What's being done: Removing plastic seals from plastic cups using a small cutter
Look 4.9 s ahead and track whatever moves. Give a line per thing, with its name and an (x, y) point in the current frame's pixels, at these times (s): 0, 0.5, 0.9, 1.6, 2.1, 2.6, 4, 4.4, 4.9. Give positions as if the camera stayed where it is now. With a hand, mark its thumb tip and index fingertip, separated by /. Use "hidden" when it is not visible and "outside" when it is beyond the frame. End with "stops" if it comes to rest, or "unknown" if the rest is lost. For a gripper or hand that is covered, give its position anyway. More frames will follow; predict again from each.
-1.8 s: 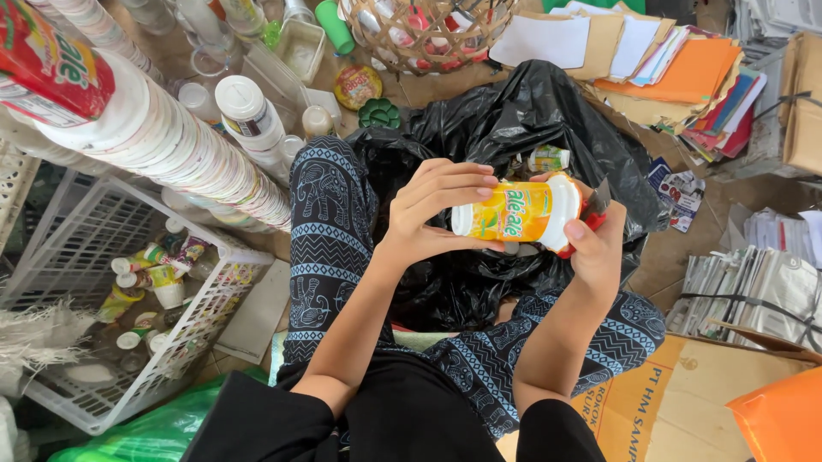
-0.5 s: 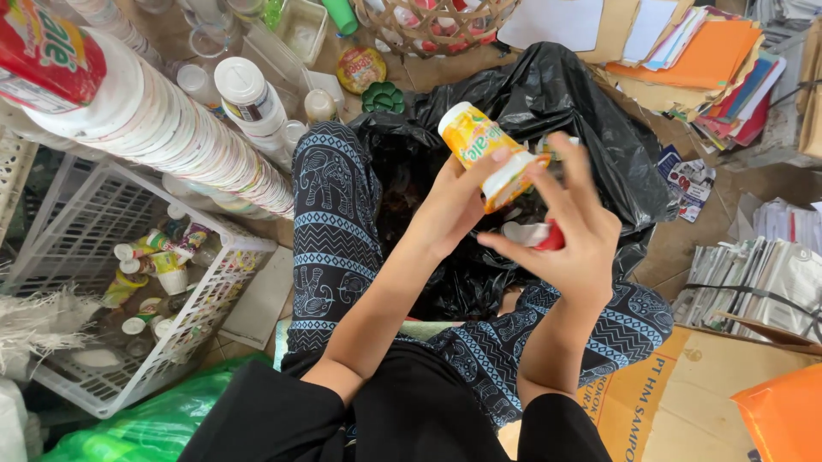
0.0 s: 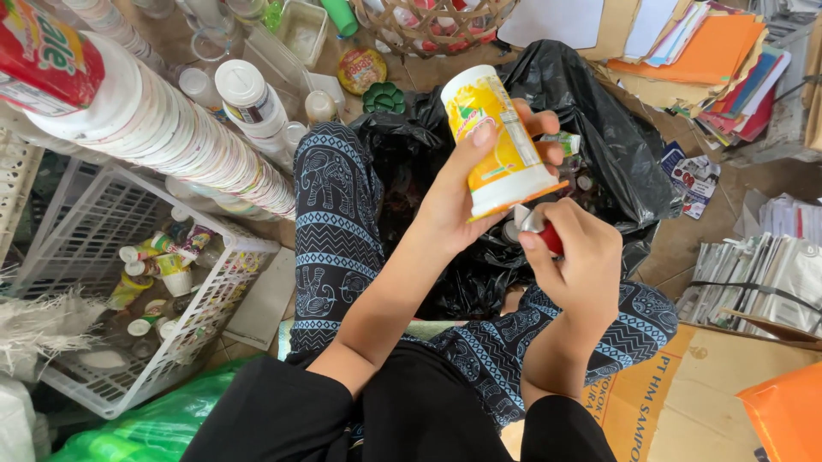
yellow plastic drink cup: (497, 141) (492, 145) (482, 151) (472, 149) (469, 149) (443, 148) (442, 146) (432, 145) (423, 145)
red box cutter: (550, 235) (557, 235) (549, 228) (552, 216) (556, 206) (523, 187) (513, 193) (509, 195) (503, 200)
left hand: (491, 131)/(525, 113) (497, 153)/(518, 100) (492, 156)/(491, 92) (481, 148)/(477, 93) (473, 135)/(470, 106) (449, 124)/(448, 119) (449, 149)/(458, 104) (434, 137)/(440, 112) (414, 129)/(418, 113)
right hand: (521, 227)/(535, 222) (526, 227)/(540, 222) (519, 224)/(535, 210) (517, 210)/(537, 193) (520, 191)/(541, 185) (493, 178)/(514, 172) (488, 193)/(492, 187) (478, 203)/(498, 204) (474, 194)/(473, 173)

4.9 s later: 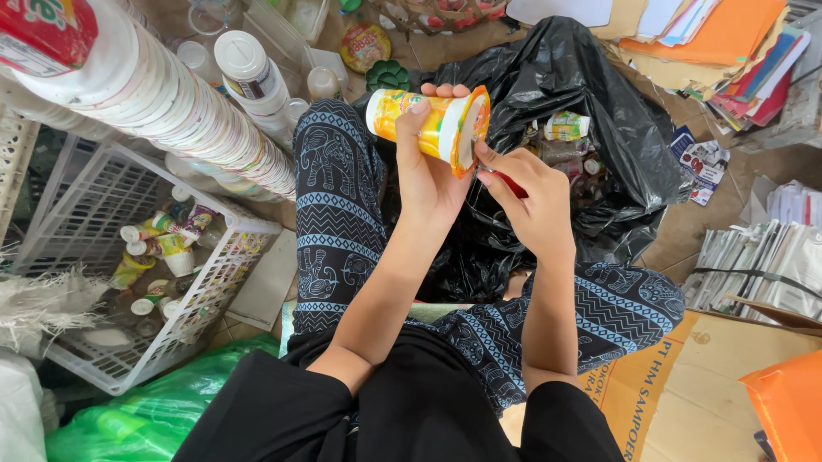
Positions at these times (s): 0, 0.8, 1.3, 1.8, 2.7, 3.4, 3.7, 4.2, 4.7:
yellow plastic drink cup: (429, 124) (435, 137) (433, 161) (393, 122) (403, 132) (426, 148) (380, 137) (312, 110) (282, 100)
red box cutter: (510, 184) (540, 164) (610, 132) (471, 166) (483, 159) (501, 159) (595, 136) (467, 133) (433, 166)
small black trash bag: (462, 237) (462, 237) (462, 237) (462, 237) (462, 237) (462, 237) (462, 237) (462, 237) (392, 176)
left hand: (421, 108)/(425, 91) (429, 112)/(432, 104) (436, 134)/(442, 136) (383, 97)/(399, 90) (401, 110)/(414, 103) (427, 121)/(421, 119) (377, 118)/(373, 109) (304, 86)/(304, 69) (277, 82)/(273, 61)
right hand: (481, 178)/(480, 155) (517, 145)/(511, 126) (603, 108)/(597, 105) (450, 181)/(461, 165) (439, 161)/(462, 143) (471, 137)/(473, 151) (569, 110)/(574, 117) (450, 144)/(457, 136) (424, 175)/(427, 181)

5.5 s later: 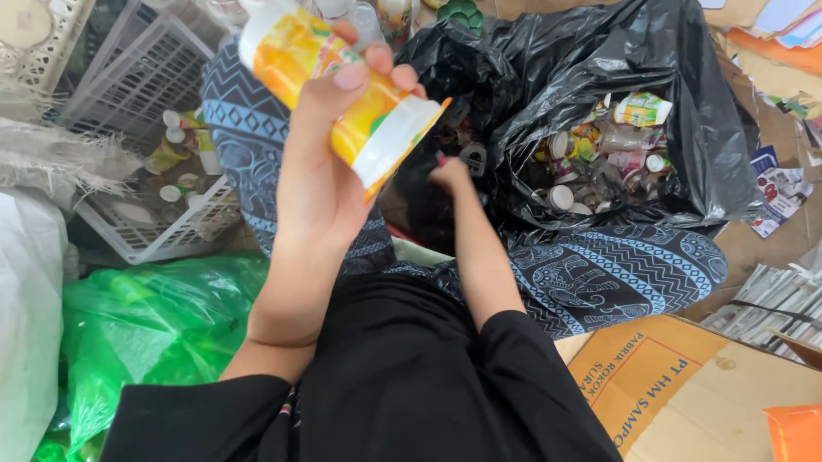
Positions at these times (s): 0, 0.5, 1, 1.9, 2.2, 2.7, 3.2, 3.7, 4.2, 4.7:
yellow plastic drink cup: (344, 96) (393, 100) (392, 104) (451, 70) (479, 70) (505, 97) (481, 84) (480, 90) (495, 113) (524, 99)
red box cutter: (442, 162) (556, 124) (577, 126) (511, 135) (509, 136) (548, 150) (495, 165) (529, 172) (541, 154) (634, 183)
small black trash bag: (443, 141) (502, 144) (519, 132) (488, 144) (492, 154) (511, 140) (482, 165) (486, 169) (492, 175) (495, 199)
left hand: (351, 81)/(344, 29) (405, 90)/(404, 36) (405, 94)/(403, 41) (463, 61)/(462, 19) (497, 50)/(488, 39) (522, 79)/(518, 82) (495, 61)/(494, 65) (492, 63)/(490, 69) (503, 80)/(511, 86) (512, 41)/(541, 56)
right hand: (430, 172)/(439, 173) (554, 106)/(548, 111) (589, 104)/(579, 103) (502, 141)/(498, 131) (506, 137)/(509, 122) (544, 151)/(546, 140) (486, 174)/(492, 162) (513, 171)/(533, 172) (537, 156)/(540, 154) (661, 123)/(649, 130)

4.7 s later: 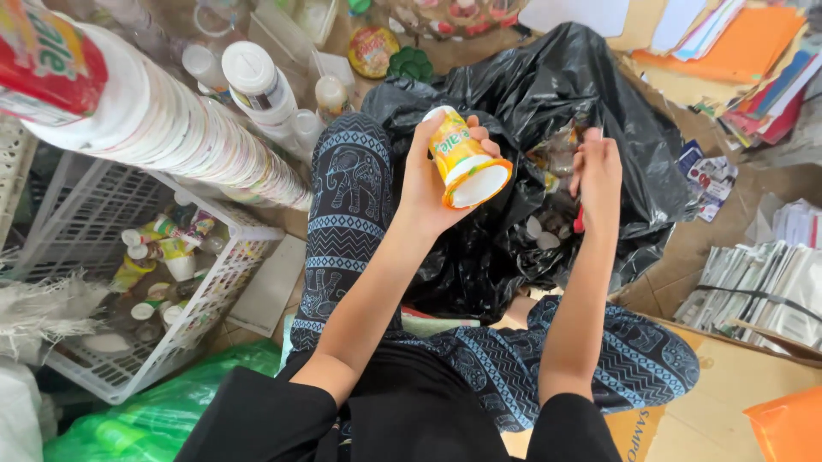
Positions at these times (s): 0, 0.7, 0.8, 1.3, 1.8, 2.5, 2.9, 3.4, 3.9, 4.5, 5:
yellow plastic drink cup: (464, 158) (544, 125) (524, 149) (491, 123) (503, 137) (468, 159) (447, 176) (442, 189) (441, 190) (435, 193) (432, 190)
red box cutter: (584, 199) (590, 202) (565, 214) (558, 231) (542, 225) (536, 221) (521, 233) (520, 234) (521, 236) (518, 232) (514, 231)
left hand: (439, 112)/(469, 117) (529, 115)/(498, 101) (530, 118)/(506, 109) (480, 90)/(497, 67) (502, 120)/(509, 78) (472, 132)/(451, 109) (437, 147)/(430, 127) (443, 170)/(425, 139) (424, 165)/(423, 146) (421, 171)/(416, 150) (412, 168)/(410, 150)
right hand: (593, 142)/(585, 149) (586, 162)/(590, 157) (571, 172)/(554, 169) (537, 234)/(558, 194) (524, 219)/(536, 203) (504, 212)/(525, 209) (485, 229)/(511, 219) (484, 233)/(502, 217) (486, 233)/(505, 214) (481, 234)/(494, 207) (485, 228)/(482, 213)

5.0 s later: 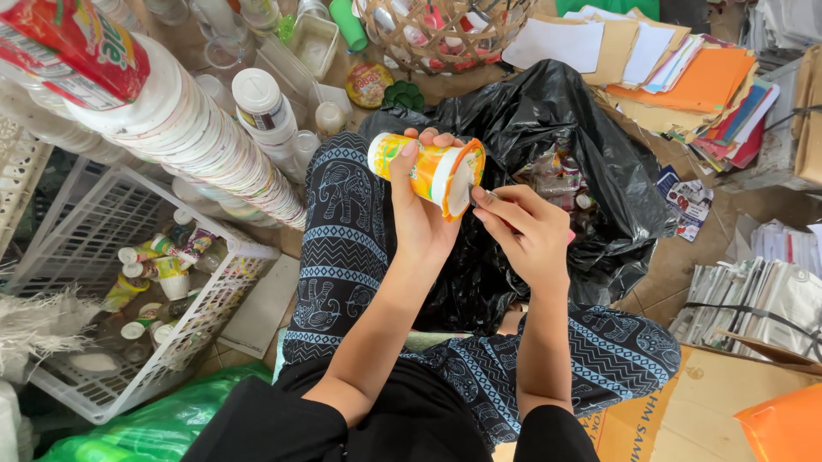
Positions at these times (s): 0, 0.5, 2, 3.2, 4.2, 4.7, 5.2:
yellow plastic drink cup: (428, 169) (433, 168) (435, 166) (423, 165) (442, 171) stops
red box cutter: (503, 209) (507, 217) (514, 215) (489, 191) (516, 227) (520, 236) (520, 240)
left hand: (410, 146)/(408, 134) (408, 140)/(415, 136) (424, 139)/(417, 134) (405, 139)/(415, 137) (412, 154)/(432, 133) stops
right hand: (476, 208)/(474, 193) (485, 206)/(476, 194) (493, 197)/(487, 178) (480, 197)/(479, 190) (493, 229)/(508, 180) (498, 236)/(500, 188) (497, 232)/(484, 199)

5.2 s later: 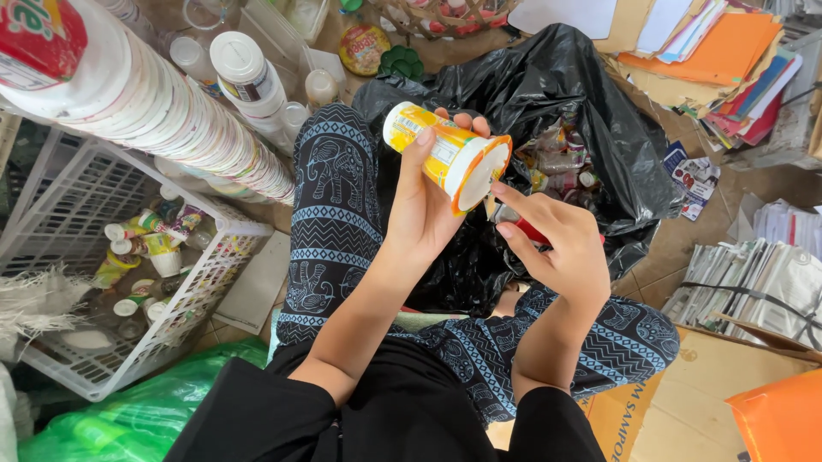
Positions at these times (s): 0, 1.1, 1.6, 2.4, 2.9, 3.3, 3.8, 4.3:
yellow plastic drink cup: (448, 154) (404, 143) (415, 147) (420, 152) (393, 151) (432, 155) (437, 143) (425, 145)
red box cutter: (528, 228) (502, 175) (490, 168) (486, 189) (599, 179) (552, 174) (513, 171) (517, 181)
left hand: (423, 132)/(437, 112) (380, 116)/(394, 106) (388, 114)/(407, 103) (397, 126)/(408, 112) (387, 130)/(385, 120) (410, 127)/(429, 114) (423, 126)/(435, 111) (410, 128)/(420, 106)
right hand: (503, 219)/(490, 184) (490, 177)/(485, 161) (465, 163)/(474, 148) (483, 191)/(470, 162) (606, 165)/(613, 120) (483, 165)/(482, 160) (488, 157)/(500, 154) (497, 162)/(496, 148)

